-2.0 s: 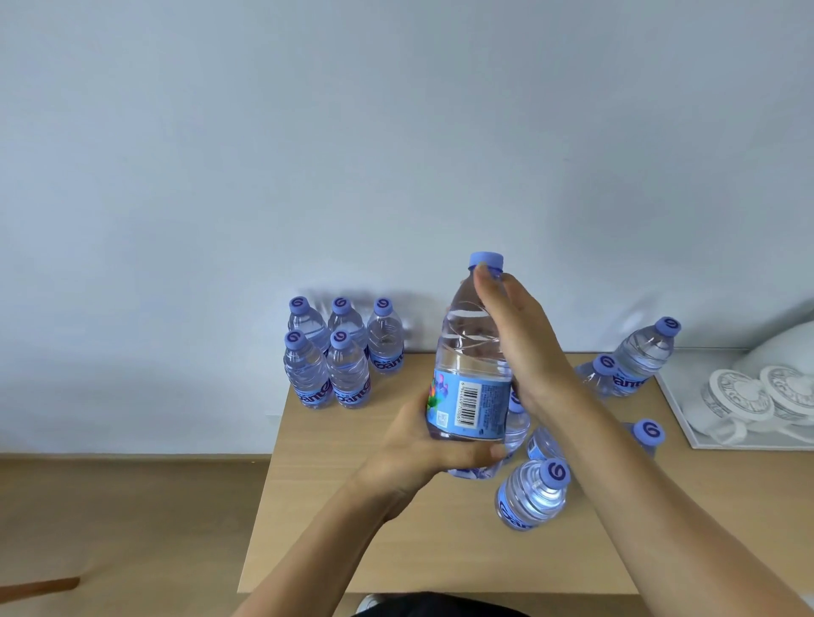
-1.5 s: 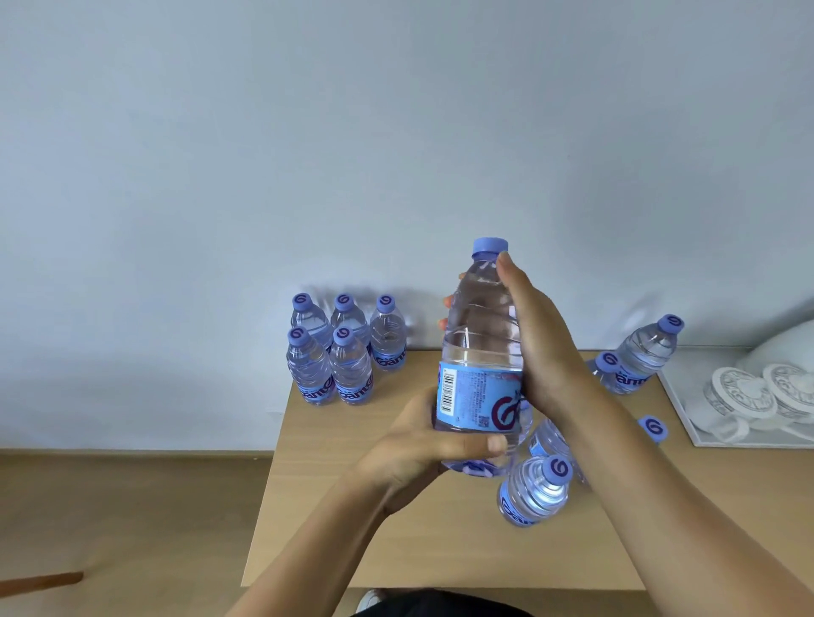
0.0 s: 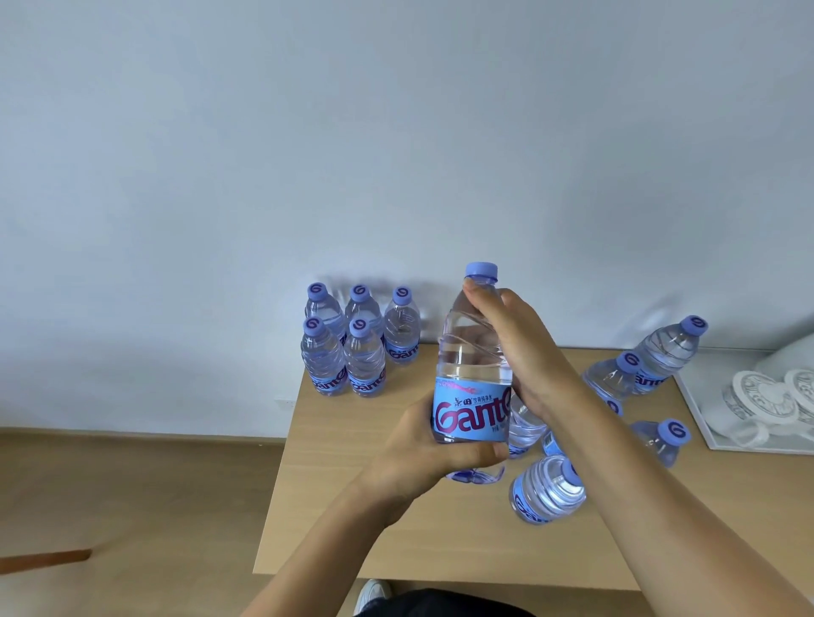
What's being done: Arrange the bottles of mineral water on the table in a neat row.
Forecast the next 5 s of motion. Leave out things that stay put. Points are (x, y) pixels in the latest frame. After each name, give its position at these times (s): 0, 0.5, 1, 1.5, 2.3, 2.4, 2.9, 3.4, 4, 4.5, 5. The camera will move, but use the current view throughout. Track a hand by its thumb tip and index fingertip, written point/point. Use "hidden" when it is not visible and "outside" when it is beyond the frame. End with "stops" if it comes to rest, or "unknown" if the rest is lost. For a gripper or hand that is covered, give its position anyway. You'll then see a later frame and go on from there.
Ganten water bottle with blue cap: (473, 375) (432, 388) (424, 427) (413, 395) (407, 339) (408, 339) (408, 338) (414, 343) stops
Ganten water bottle with blue cap: (525, 427) (525, 427) (525, 427) (525, 427) (525, 427) (525, 427) (525, 427) (525, 427) (518, 421) (503, 375) (508, 355)
left hand: (502, 458)/(492, 411) (459, 465)/(442, 420) (441, 486)/(422, 434) (431, 445)/(409, 409) (410, 393)/(390, 383) (409, 393)/(389, 384) (416, 398)/(382, 386) (466, 419)/(455, 393) (475, 439)/(464, 402) (519, 416)/(499, 383) (533, 399)/(504, 359)
right hand: (463, 281)/(459, 311) (424, 366)/(426, 351) (413, 442)/(420, 410) (406, 421)/(414, 382) (395, 363)/(402, 330) (395, 363)/(402, 328) (404, 359)/(417, 316) (506, 383)/(511, 356) (495, 387)/(501, 387) (495, 289)/(491, 318) (498, 287)/(504, 293)

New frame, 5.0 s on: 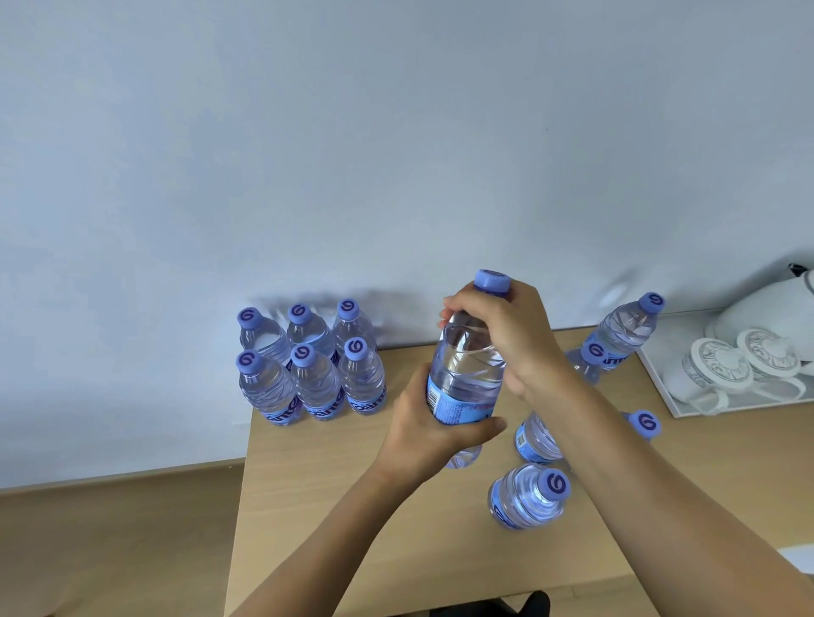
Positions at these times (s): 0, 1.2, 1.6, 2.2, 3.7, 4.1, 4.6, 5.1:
Ganten water bottle with blue cap: (469, 366) (466, 326) (461, 314) (463, 308) (470, 300) (471, 299) (479, 306) (468, 318)
left hand: (501, 425)/(464, 381) (494, 404)/(466, 360) (495, 399)/(461, 353) (499, 389)/(463, 339) (505, 389)/(461, 326) (496, 386)/(466, 342) (512, 402)/(479, 349) (499, 403)/(468, 362)
right hand: (447, 305)/(455, 313) (439, 263)/(450, 244) (433, 264)/(452, 244) (429, 261)/(453, 238) (445, 257)/(458, 236) (452, 249)/(454, 228) (460, 261)/(461, 237) (450, 268)/(456, 259)

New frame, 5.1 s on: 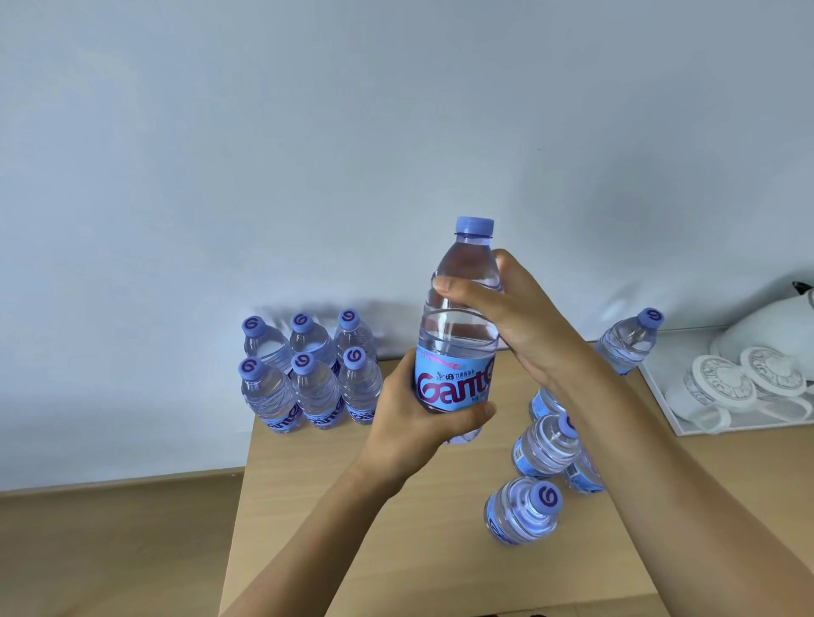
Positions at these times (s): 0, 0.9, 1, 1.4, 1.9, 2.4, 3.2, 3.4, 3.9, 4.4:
Ganten water bottle with blue cap: (460, 329) (423, 410) (422, 409) (409, 389) (400, 363) (395, 349) stops
left hand: (488, 413)/(459, 372) (438, 446)/(419, 400) (434, 443)/(414, 398) (422, 418)/(399, 399) (412, 392)/(407, 386) (407, 374)/(401, 367) (420, 386)/(390, 378) (425, 394)/(399, 386) (439, 441)/(425, 414) (465, 504)/(463, 469)
right hand: (440, 280)/(448, 272) (415, 418)/(417, 387) (415, 418)/(416, 384) (403, 396)/(402, 361) (394, 368)/(395, 334) (388, 353)/(403, 326) (388, 348)/(402, 320) (403, 342)/(417, 317) (451, 382)/(456, 371) (504, 477)/(519, 455)

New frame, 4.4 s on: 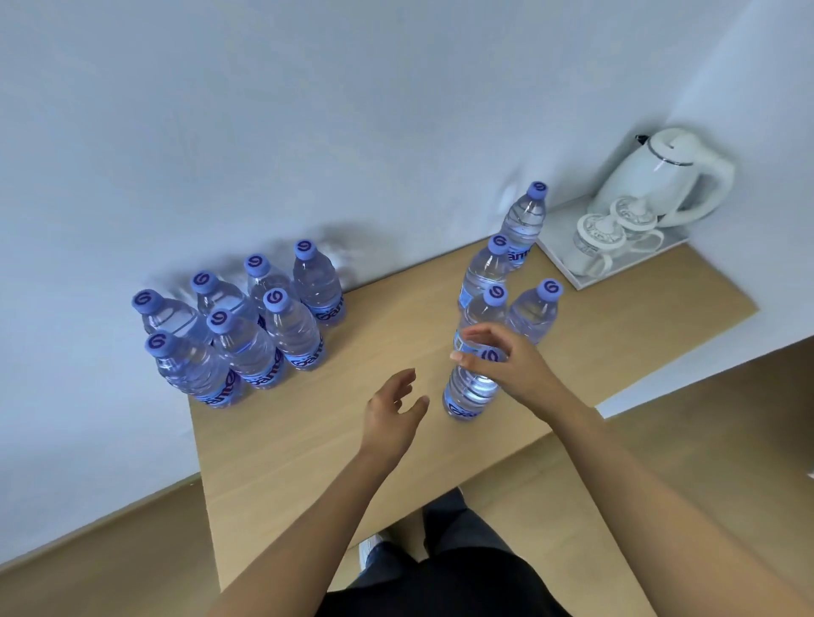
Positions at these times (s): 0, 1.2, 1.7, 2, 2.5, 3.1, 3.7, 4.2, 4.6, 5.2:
Ganten water bottle with blue cap: (472, 385) (420, 281) (407, 254) (387, 236) (380, 224) (387, 220) (389, 207) (393, 205) (395, 197) (391, 197)
left hand: (425, 397)/(415, 370) (458, 321)/(426, 301) (442, 294)/(416, 268) (432, 266)/(403, 241) (426, 258)/(393, 232) (433, 265)/(395, 233) (427, 257)/(405, 234) (436, 257)/(392, 224) (434, 250)/(407, 218) (439, 263)/(407, 230)
right hand: (450, 354)/(459, 335) (376, 224)/(403, 221) (361, 180)/(376, 177) (337, 167)/(363, 163) (325, 147)/(344, 138) (349, 144)/(349, 128) (356, 139)/(344, 101) (344, 139)/(366, 114) (365, 120)/(361, 96) (353, 132)/(344, 80)

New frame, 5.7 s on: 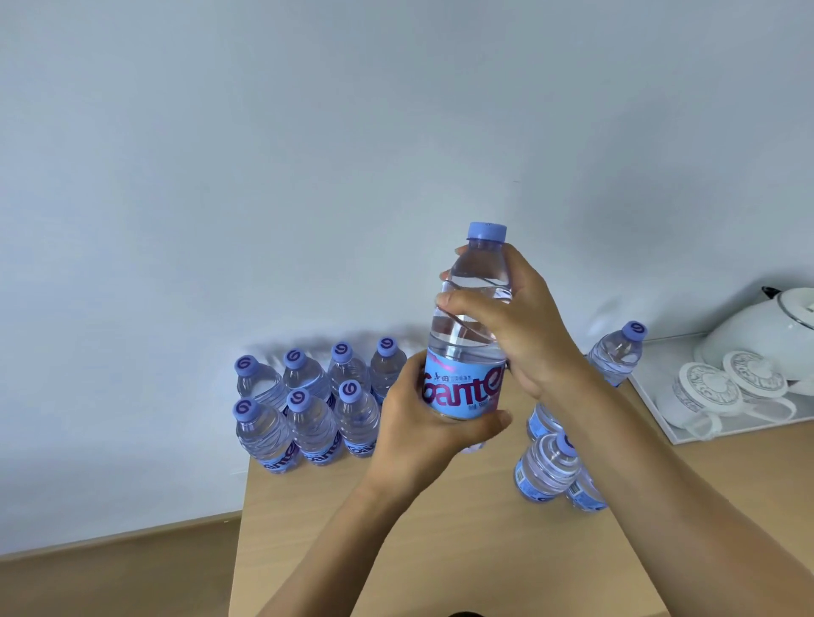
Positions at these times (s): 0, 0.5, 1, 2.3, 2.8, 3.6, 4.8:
Ganten water bottle with blue cap: (471, 335) (463, 346) (430, 413) (404, 405) (404, 402) (412, 409) (412, 409)
Ganten water bottle with blue cap: (547, 467) (547, 467) (547, 467) (547, 467) (547, 467) (547, 467) (505, 422)
left hand: (506, 422)/(465, 370) (500, 433)/(472, 383) (455, 481)/(425, 427) (417, 448)/(387, 444) (422, 445)/(389, 436) (511, 484)/(500, 445) (526, 491)/(499, 443)
right hand: (445, 298)/(455, 261) (441, 309)/(439, 277) (423, 414)/(426, 385) (400, 427)/(393, 388) (400, 428)/(402, 371) (525, 412)/(539, 388) (491, 330)/(496, 361)

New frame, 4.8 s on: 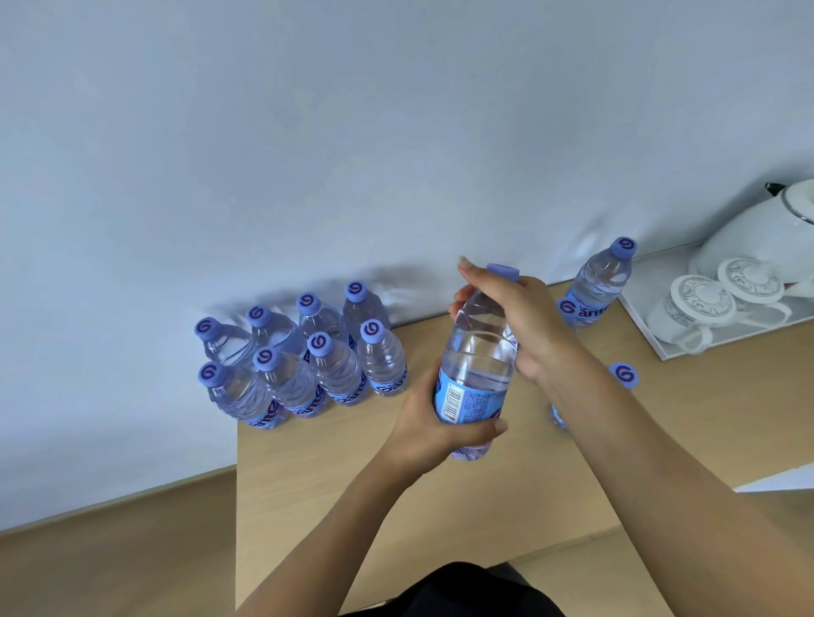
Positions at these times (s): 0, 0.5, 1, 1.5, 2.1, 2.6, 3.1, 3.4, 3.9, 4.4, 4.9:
Ganten water bottle with blue cap: (478, 361) (461, 359) (466, 334) (461, 317) (464, 316) (459, 309) (459, 318) (454, 321) (449, 318) (428, 327) (380, 348)
left hand: (503, 428)/(475, 382) (489, 418)/(457, 376) (492, 408)/(465, 364) (488, 394)/(471, 357) (498, 399)/(468, 352) (498, 390)/(464, 347) (492, 407)/(475, 362) (493, 402)/(460, 358) (487, 405)/(460, 361) (470, 417)/(450, 370) (424, 425)/(404, 384)
right hand: (456, 263)/(463, 297) (429, 299)/(450, 297) (436, 263)/(448, 265) (435, 273)/(440, 251) (434, 271)/(449, 251) (415, 260)/(448, 237) (429, 277)/(437, 245) (411, 281)/(441, 253) (421, 274)/(429, 248) (391, 296)/(403, 258) (338, 307)/(354, 282)

